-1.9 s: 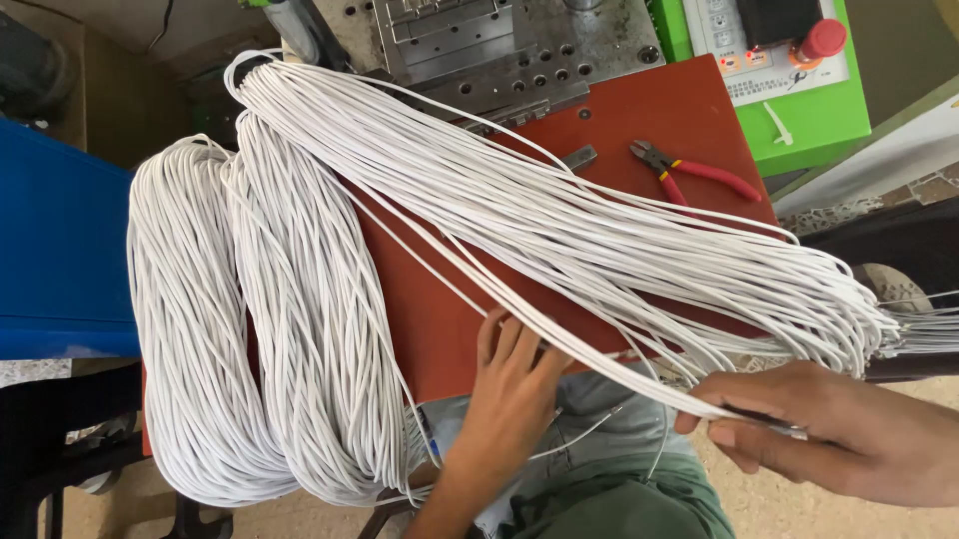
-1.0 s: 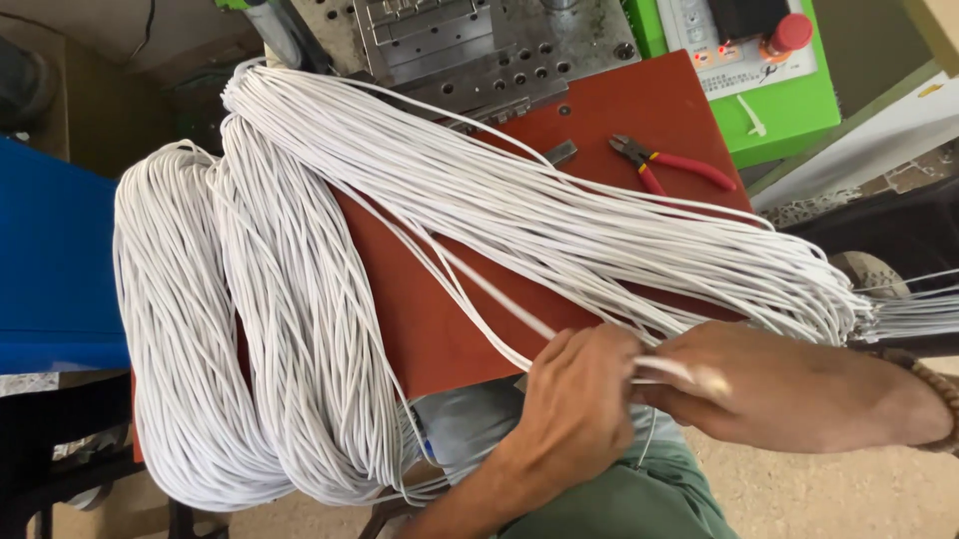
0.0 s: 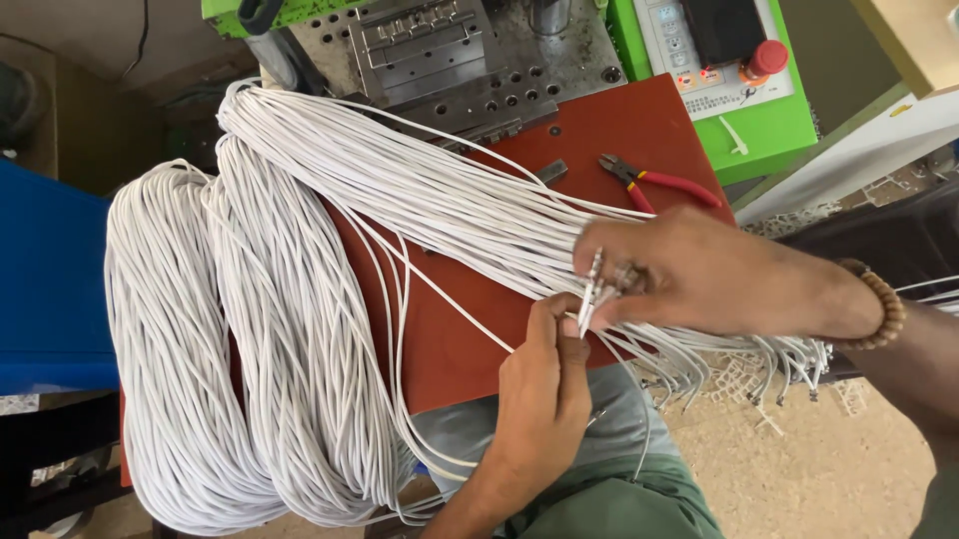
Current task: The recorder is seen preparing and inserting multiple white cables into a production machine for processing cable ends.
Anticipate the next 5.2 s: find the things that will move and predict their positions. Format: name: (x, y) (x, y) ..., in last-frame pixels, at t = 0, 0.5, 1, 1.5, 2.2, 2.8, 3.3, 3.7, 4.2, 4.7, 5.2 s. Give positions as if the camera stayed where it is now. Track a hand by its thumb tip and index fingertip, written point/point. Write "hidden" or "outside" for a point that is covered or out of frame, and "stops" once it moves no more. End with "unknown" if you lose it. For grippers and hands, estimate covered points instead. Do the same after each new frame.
small bunch of white cables: (442, 464) (436, 468) (537, 414) (598, 362) (647, 280) (643, 286) (645, 288) (660, 289) (677, 298) (631, 312) (627, 314)
left hand: (574, 323)/(576, 310) (551, 304)/(580, 308) (548, 289)/(561, 279) (528, 204)/(541, 210) (495, 167)/(476, 173) (480, 169)/(469, 154) (477, 132)/(471, 125) (558, 232)/(551, 226) (553, 196)/(558, 194) (595, 235)/(609, 214) (610, 254)/(604, 241)
right hand: (590, 323)/(593, 281) (582, 293)/(538, 239) (569, 302)/(522, 257) (572, 203)/(556, 166) (556, 144)/(548, 135) (546, 140)/(546, 125) (555, 135)/(550, 115) (605, 114)/(589, 92) (736, 49)/outside (607, 89)/(622, 5) (611, 85)/(627, 14)

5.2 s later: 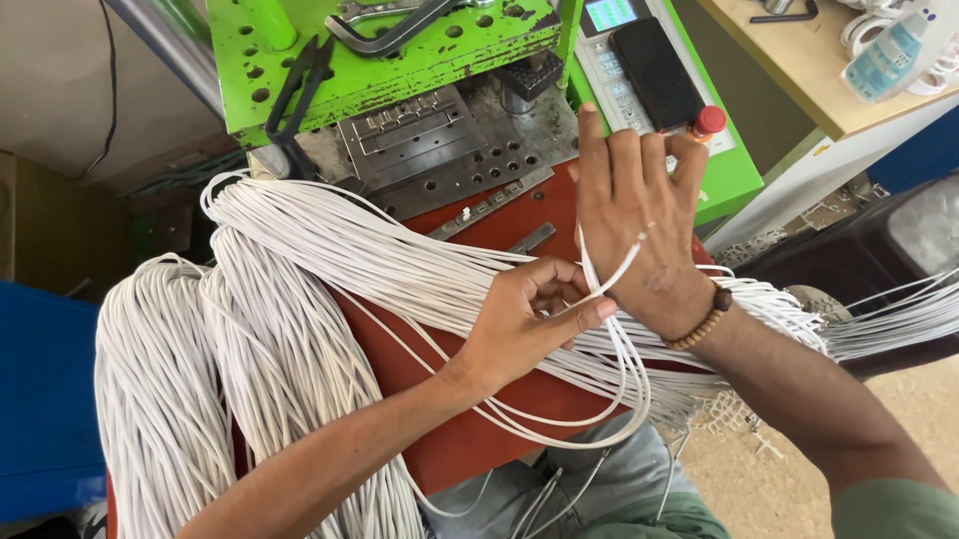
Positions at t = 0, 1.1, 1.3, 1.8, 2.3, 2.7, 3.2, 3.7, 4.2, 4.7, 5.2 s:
small bunch of white cables: (634, 367) (621, 383) (595, 387) (572, 404) (555, 403) (619, 320) (613, 335) (614, 339) (615, 329) stops
slotted metal fixture bar: (491, 204) (491, 204) (491, 204) (491, 204) (491, 204) (497, 202) (495, 206) (491, 210) (481, 221) stops
left hand: (608, 311)/(599, 298) (608, 321)/(609, 312) (584, 305)/(603, 301) (554, 288)/(572, 302) (559, 262)/(565, 300) (478, 224)/(463, 204) (471, 240)/(460, 225) (463, 243)/(457, 225) (466, 246)/(462, 222) (466, 245)/(460, 222) (464, 249)/(455, 231)
right hand: (587, 161)/(595, 105) (592, 203)/(596, 132) (612, 227)/(664, 127) (729, 209)/(766, 132) (565, 265)/(535, 220) (566, 171)/(554, 159) (547, 198)/(538, 186) (540, 203)/(529, 190) (510, 201)/(505, 188) (503, 199)/(502, 186) (499, 196)/(491, 192)

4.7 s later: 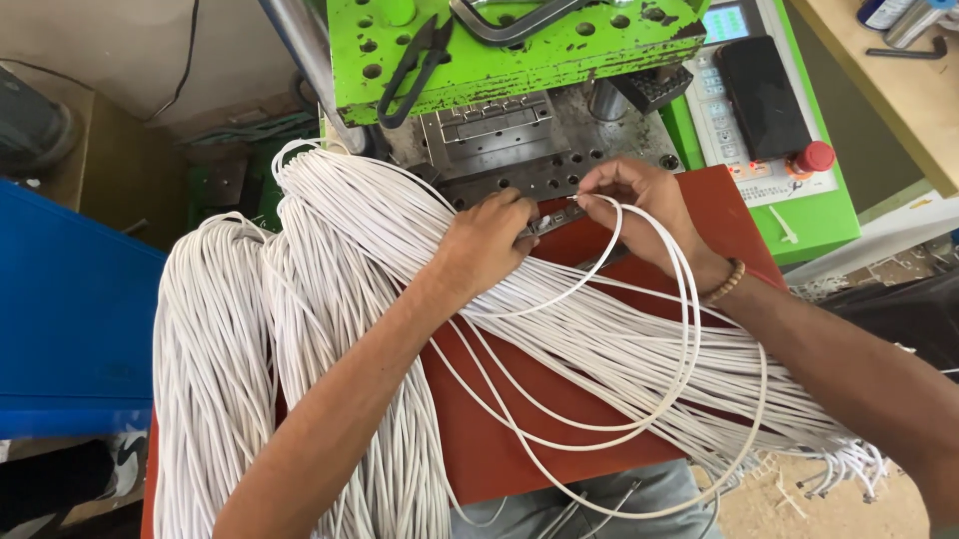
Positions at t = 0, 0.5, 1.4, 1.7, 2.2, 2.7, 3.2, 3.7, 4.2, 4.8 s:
small bunch of white cables: (686, 359) (688, 355) (687, 355) (688, 355) (670, 377) (672, 372) (673, 359) (672, 363) (664, 371) (672, 364)
left hand: (534, 245)/(531, 220) (530, 248)/(523, 228) (550, 209)/(543, 202) (550, 211)/(542, 203) (532, 250)/(530, 225) (529, 247)/(527, 220) (531, 246)/(532, 215) stops
right hand: (584, 203)/(584, 190) (578, 199)/(570, 193) (567, 209)/(562, 195) (564, 212)/(561, 198) (571, 224)/(562, 213) (583, 224)/(582, 188) (602, 203)/(604, 179) (597, 200)/(594, 171) (593, 206)/(576, 170) (610, 201)/(609, 170)

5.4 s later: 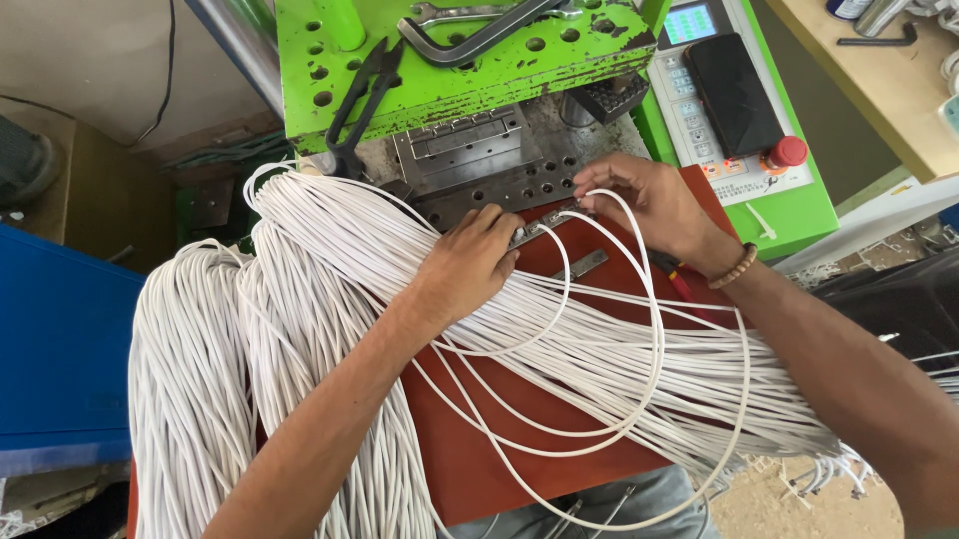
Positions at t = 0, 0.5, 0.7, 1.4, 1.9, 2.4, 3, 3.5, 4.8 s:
small bunch of white cables: (656, 367) (662, 364) (663, 363) (664, 366) (661, 368) (671, 371) (675, 386) (657, 375) (614, 325)
slotted metal fixture bar: (548, 222) (549, 220) (550, 222) (548, 222) (544, 222) (549, 223) (538, 226) (517, 164) hidden
left hand: (513, 255)/(515, 228) (513, 255)/(515, 228) (513, 258)/(514, 229) (513, 254)/(514, 226) (510, 258)/(513, 227) (497, 259)/(513, 227) (481, 242)/(496, 209) (494, 210)/(475, 216) (502, 153)/(526, 173)
right hand: (586, 207)/(579, 182) (591, 192)/(592, 174) (601, 178)/(614, 145) (580, 209)/(574, 156) (590, 206)/(548, 161) (594, 221)/(567, 200) (614, 223)/(568, 202) (603, 179)/(572, 146) (516, 139)/(509, 117)

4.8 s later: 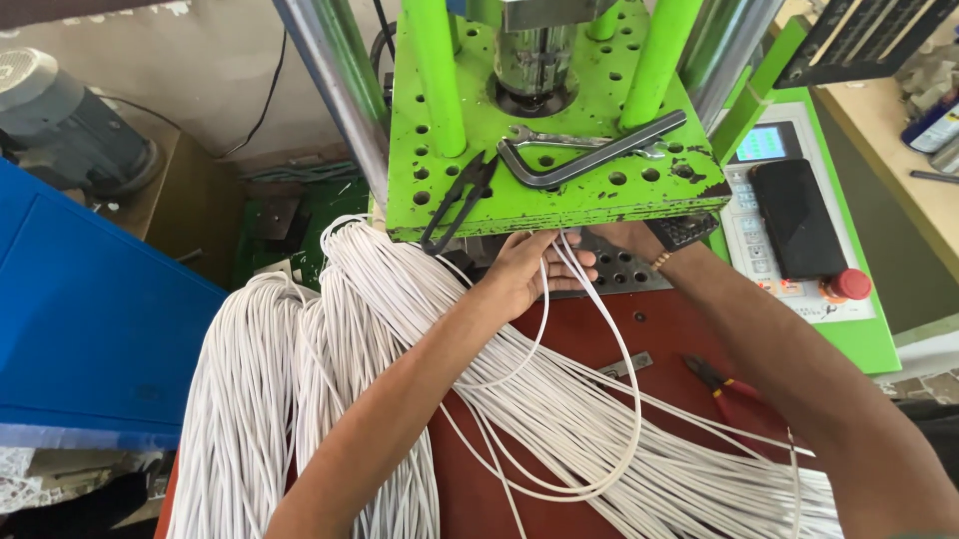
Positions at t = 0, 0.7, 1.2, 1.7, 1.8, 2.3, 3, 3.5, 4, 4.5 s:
left hand: (553, 218)/(573, 240) (552, 228)/(575, 243) (545, 223)/(562, 251) (548, 240)/(540, 256) (506, 236)/(508, 231) (505, 225)/(507, 207) (506, 230)/(512, 214) (505, 223)/(508, 207) (505, 224)/(510, 205) (531, 220)/(519, 195)
right hand: (568, 205)/(564, 183) (587, 208)/(587, 209) (567, 206)/(567, 195) (557, 166)/(541, 177) (533, 206)/(535, 211) (523, 201)/(535, 212) (523, 206)/(534, 213) (528, 225)/(533, 216) (537, 227)/(536, 225) (567, 219)/(575, 224)

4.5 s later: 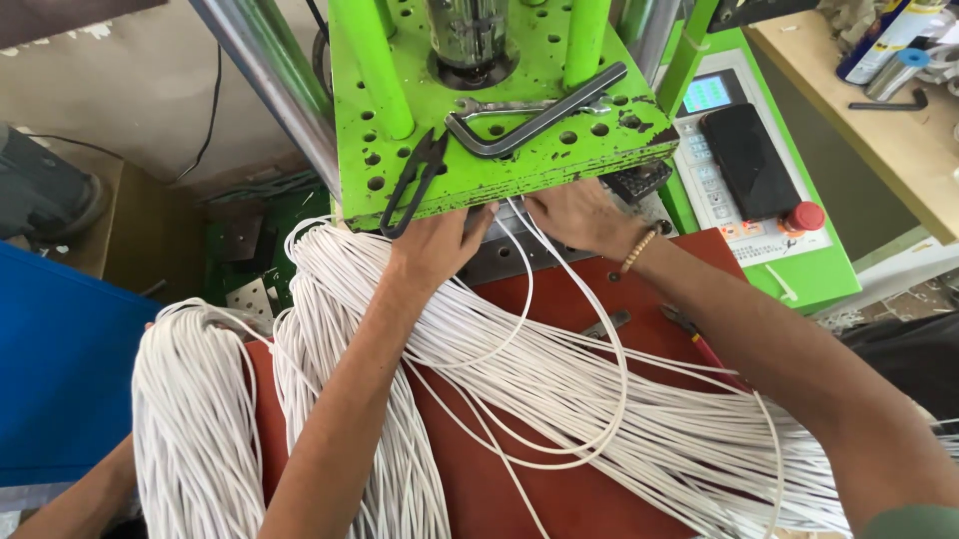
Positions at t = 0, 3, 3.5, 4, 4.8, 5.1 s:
small bunch of white cables: (622, 374) (648, 384) stops

